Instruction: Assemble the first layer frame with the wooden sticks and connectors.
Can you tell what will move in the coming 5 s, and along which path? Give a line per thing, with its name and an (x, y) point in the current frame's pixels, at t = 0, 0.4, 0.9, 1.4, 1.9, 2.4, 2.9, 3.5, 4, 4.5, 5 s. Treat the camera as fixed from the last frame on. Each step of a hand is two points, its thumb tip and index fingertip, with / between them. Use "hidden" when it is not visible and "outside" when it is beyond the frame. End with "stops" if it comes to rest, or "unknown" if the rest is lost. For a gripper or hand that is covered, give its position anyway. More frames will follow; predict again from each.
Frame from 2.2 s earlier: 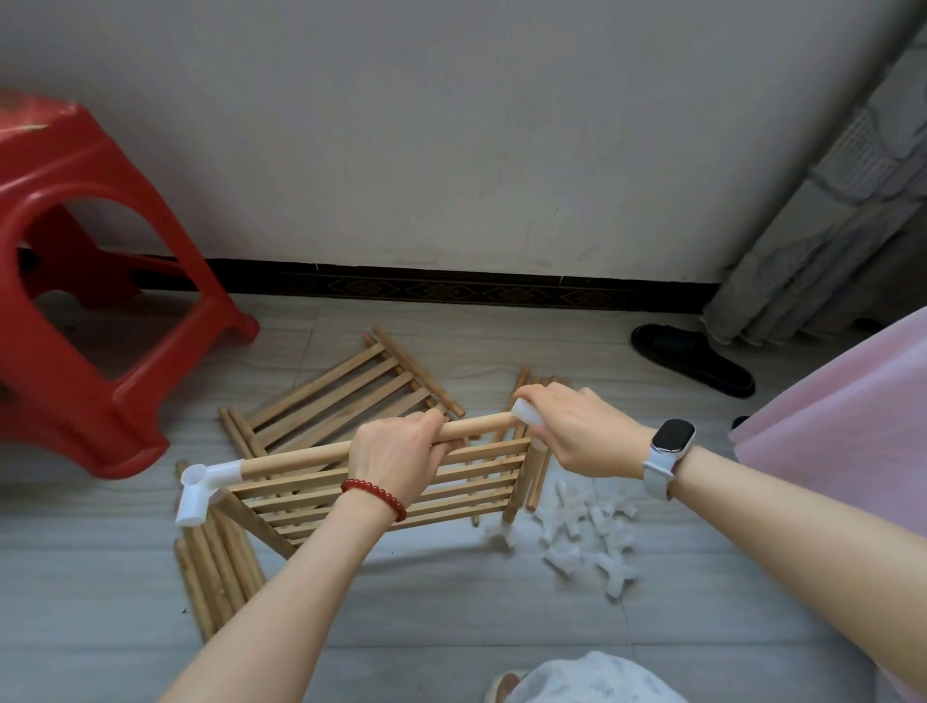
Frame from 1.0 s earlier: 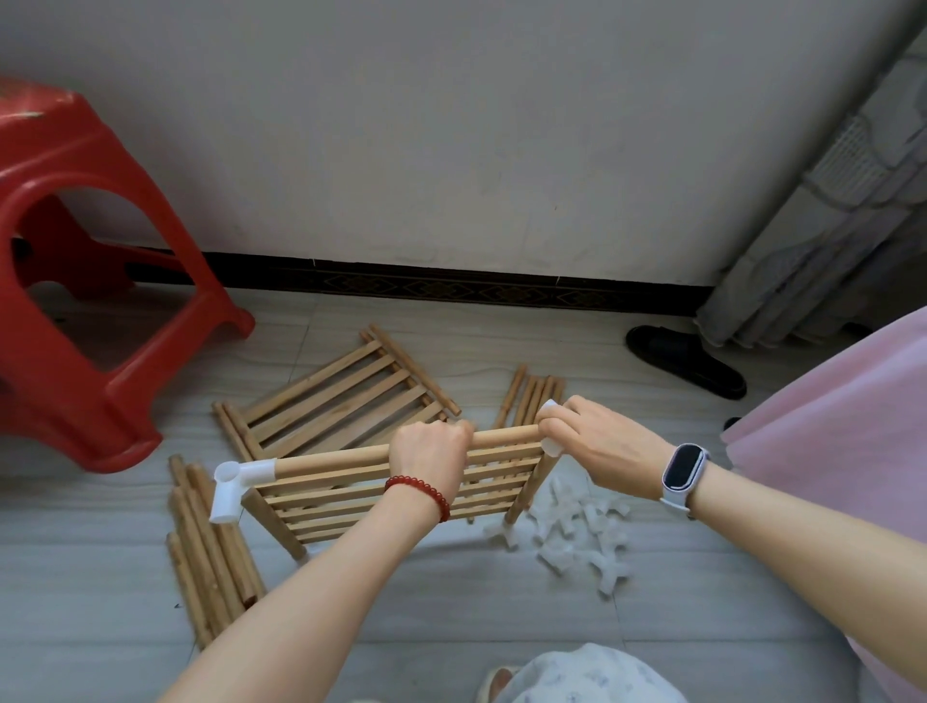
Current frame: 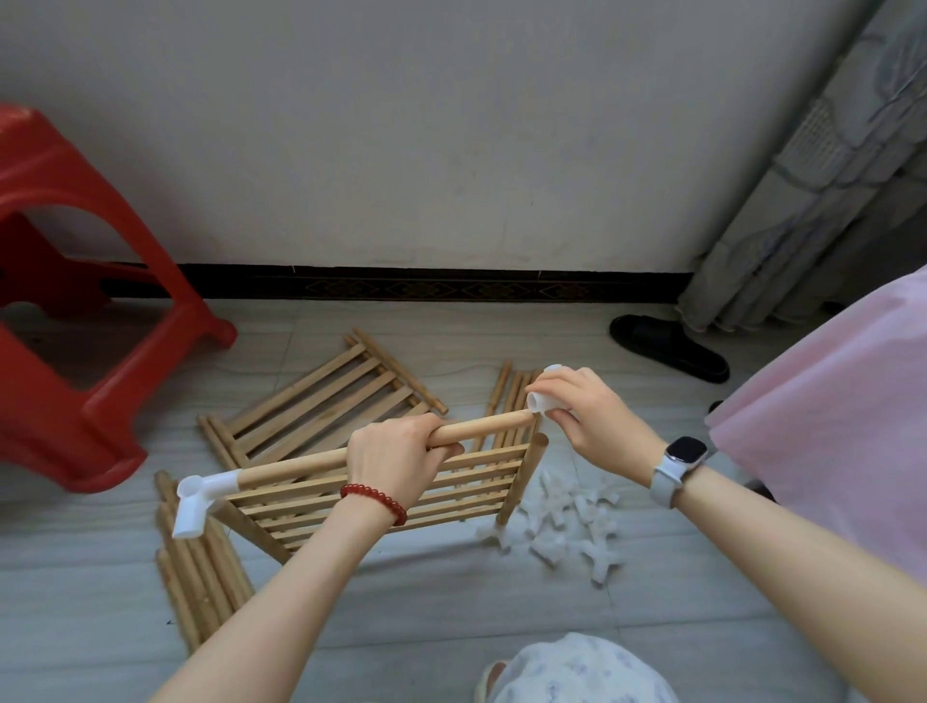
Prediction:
slatted wooden shelf panel: (374, 484) (373, 483) (370, 482) (362, 485) (357, 482) (358, 488) (351, 482) (430, 491) (410, 522) stops
white plastic corner connector: (545, 396) (536, 414) (529, 397) (517, 398) (517, 401) (518, 404) (501, 395) (599, 391) (542, 385) (567, 430) (574, 434)
white plastic corner connector: (495, 533) (495, 533) (493, 530) (482, 526) (479, 520) (478, 525) hidden hidden hidden hidden hidden
left hand: (461, 432)/(443, 431) (460, 431)/(440, 430) (452, 426)/(435, 427) (446, 424)/(427, 425) (444, 420)/(425, 424) (442, 421)/(422, 426) (482, 381)/(478, 378) (273, 440)/(293, 468) (271, 499)/(287, 517) (250, 501)/(263, 533) (255, 493)/(275, 504)
right hand: (553, 404)/(527, 389) (542, 418)/(510, 385) (524, 390)/(522, 401) (524, 398)/(524, 358) (517, 421)/(516, 386) (509, 421)/(505, 404) (498, 426)/(484, 409) (316, 476)/(320, 459) (309, 509)/(327, 489) (300, 521)/(322, 497) (298, 533)/(321, 501)

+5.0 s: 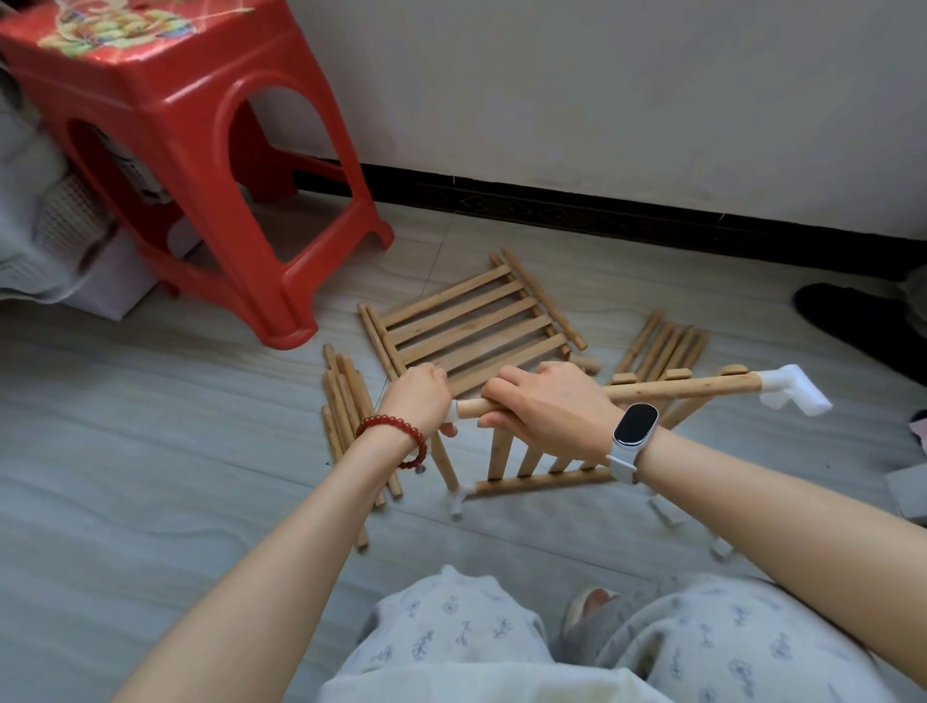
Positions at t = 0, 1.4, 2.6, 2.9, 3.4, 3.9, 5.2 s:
slatted wooden shelf panel: (568, 438) (588, 426) (515, 422) (500, 381) (489, 365) (507, 366) (533, 441)
white plastic corner connector: (791, 388) (791, 383) (661, 343) (614, 288) (584, 267) (608, 269) (431, 379)
white plastic corner connector: hidden hidden (628, 454) (617, 437) (606, 423) (646, 422) (754, 404)
long round wooden stick: hidden hidden (679, 387) (679, 387) (674, 391) (665, 313) (483, 340)
left hand: (432, 372)/(443, 387) (465, 346)/(485, 349) (590, 348)/(593, 329) (542, 292)/(548, 282) (529, 269)/(526, 261) (543, 282)/(543, 288) (419, 355)/(435, 359)
right hand: (473, 413)/(487, 394) (534, 400)/(548, 394) (683, 332)/(665, 308) (673, 396)/(669, 394) (652, 421)/(667, 424) (653, 359)/(656, 367) (529, 382)/(529, 386)

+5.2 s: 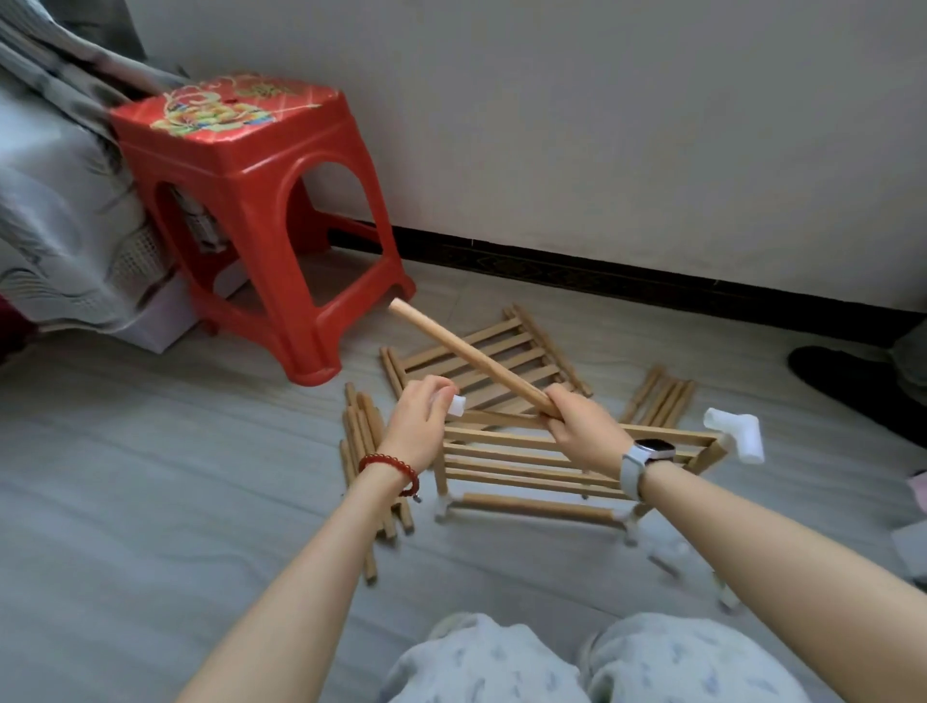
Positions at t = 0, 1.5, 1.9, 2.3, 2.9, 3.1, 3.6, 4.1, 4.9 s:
slatted wooden shelf panel: (543, 464) (544, 453) (546, 447) (559, 444) (568, 444) (574, 444) (574, 448) (577, 443) (583, 440)
white plastic corner connector: (453, 404) (445, 403) (450, 398) (434, 395) (433, 407) (433, 406) (439, 396) (440, 403) (443, 410)
white plastic corner connector: (737, 432) (724, 409) (721, 397) (711, 392) (724, 405) (730, 405) (725, 416) (736, 403) (778, 447)
long round wooden stick: (500, 374) (604, 428) (598, 418) (589, 416) (586, 424) (587, 426) (587, 432) (586, 436) (588, 416)
left hand: (444, 382)/(458, 387) (424, 382)/(449, 395) (440, 380)/(457, 391) (568, 413)/(549, 404) (578, 401)/(586, 401) (582, 402)/(590, 398) (581, 407)/(595, 401) (590, 416)/(602, 395) (623, 421)/(595, 415)
right hand: (540, 413)/(540, 416) (528, 423)/(537, 416) (525, 404)/(514, 403) (690, 386)/(708, 398) (749, 412)/(708, 409) (757, 411)/(710, 406) (742, 412)/(718, 405) (745, 401)/(723, 396) (776, 446)/(777, 428)

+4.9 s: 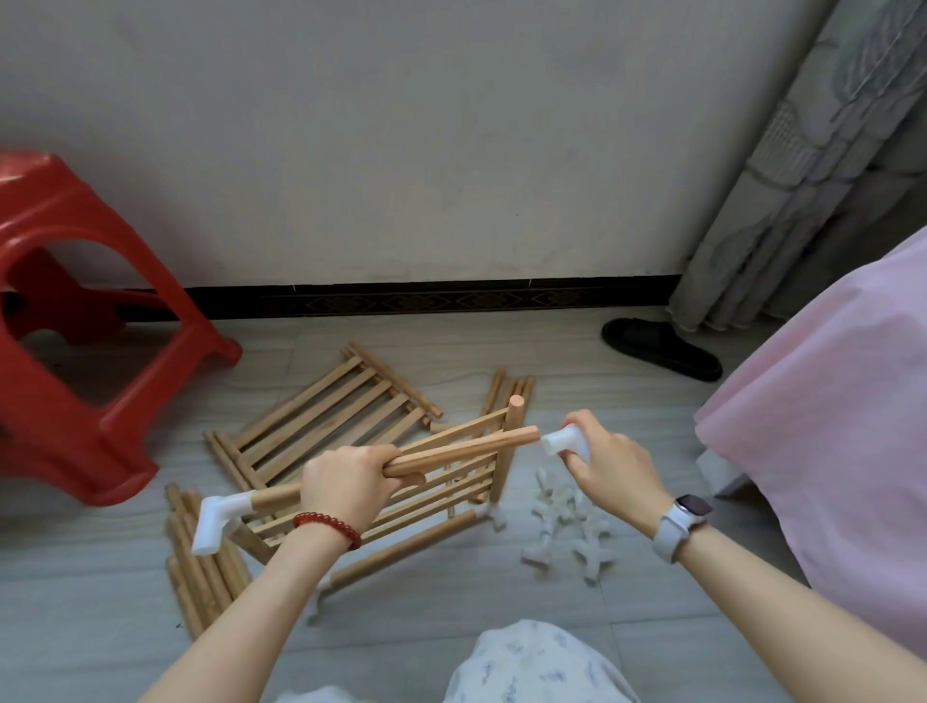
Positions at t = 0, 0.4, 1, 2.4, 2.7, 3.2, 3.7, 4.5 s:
slatted wooden shelf panel: (394, 493) (379, 495) (307, 494) (313, 505) (313, 508) (318, 503) (329, 493) (324, 497)
white plastic corner connector: (219, 519) (195, 521) (9, 595) (173, 585) (174, 589) (183, 581) (185, 565) (182, 556)
white plastic corner connector: (566, 441) (527, 418) (368, 349) (177, 506) (189, 503) (204, 504) (191, 506) (200, 511)
long round wooden stick: (394, 467) (372, 460) (231, 451) (203, 538) (204, 544) (209, 543) stops
left hand: (426, 462)/(405, 461) (412, 450)/(387, 461) (272, 450)/(256, 477) (154, 471)/(186, 477) (167, 476)/(196, 475) (192, 462)/(221, 463) (184, 468)/(215, 487) (217, 462)/(229, 510)
right hand: (564, 440)/(563, 423) (529, 422)/(521, 391) (387, 358)/(374, 335) (231, 487)/(248, 469) (228, 497)/(248, 474) (249, 488)/(258, 473) (282, 474)/(284, 464) (287, 482)/(283, 474)

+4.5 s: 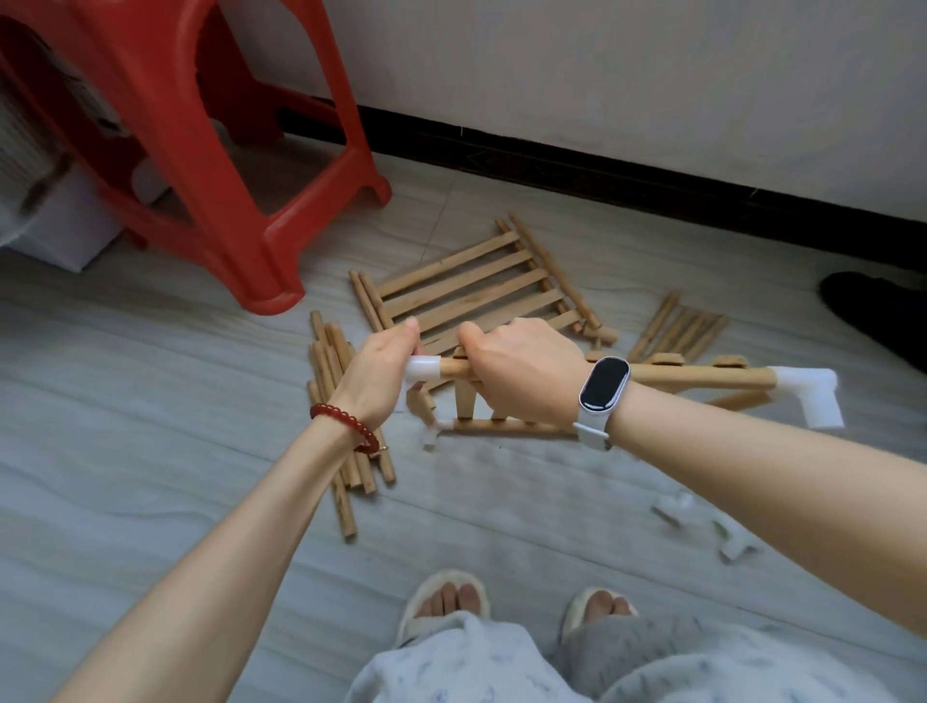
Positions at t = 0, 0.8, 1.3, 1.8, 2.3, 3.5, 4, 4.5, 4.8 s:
slatted wooden shelf panel: (565, 401) (579, 372) (546, 425) (522, 435) stops
white plastic corner connector: (436, 431) (463, 436) (439, 521) (428, 520) stops
white plastic corner connector: (420, 370) (431, 313) (421, 316) (437, 335) (433, 325) stops
long round wooden stick: (422, 406) (439, 392) (411, 434) (421, 439) (422, 418) stops
short round wooden stick: hidden hidden hidden hidden hidden (298, 405) (491, 380) (675, 429) (741, 514)
short round wooden stick: hidden hidden hidden hidden hidden (312, 421) (457, 394) (466, 484) (497, 525)
left hand: (416, 313)/(420, 371) (444, 314)/(435, 301) (414, 286)/(421, 304) (422, 351)/(423, 341) (421, 433)/(400, 400) (311, 414)/(287, 427) (469, 412)/(457, 406) (525, 485)/(514, 479) (546, 543)/(553, 532)
right hand: (477, 358)/(481, 349) (644, 336)/(623, 316) (558, 335)/(546, 320) (538, 364)/(525, 340) (503, 464)/(504, 409) (496, 448)/(497, 393) (487, 395)/(488, 379) (687, 402)/(672, 418) (749, 488)/(731, 505)

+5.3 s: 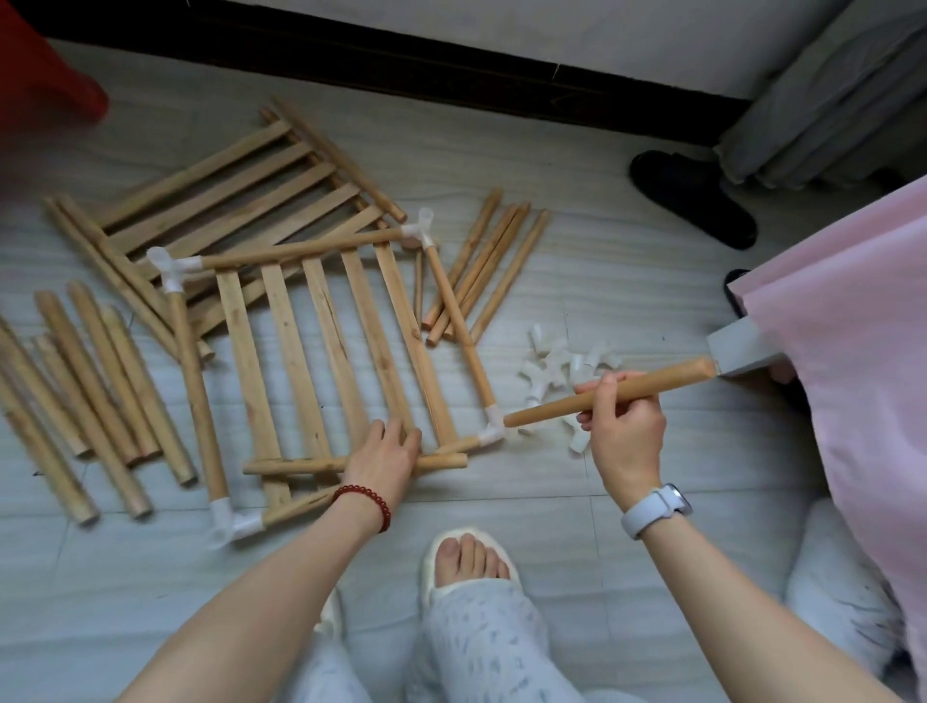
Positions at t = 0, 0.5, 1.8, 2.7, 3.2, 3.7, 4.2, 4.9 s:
short round wooden stick: (608, 394) (582, 415) (573, 421) stops
short round wooden stick: (355, 465) (352, 474) (349, 475) (313, 375) (38, 508) (34, 551) (70, 572) (96, 581)
left hand: (406, 453)/(414, 426) (403, 470)/(410, 417) (400, 471)/(411, 420) (322, 395)/(323, 381) (61, 488)/(46, 482) (53, 531)/(30, 525) (102, 558)/(87, 554) (126, 568)/(112, 566)
right hand: (607, 372)/(602, 384) (562, 406)/(556, 411) (579, 399)/(592, 403) (402, 458)/(404, 434) (217, 523)/(202, 493) (337, 523)/(273, 499) (340, 531)/(274, 499) (340, 534)/(274, 500)

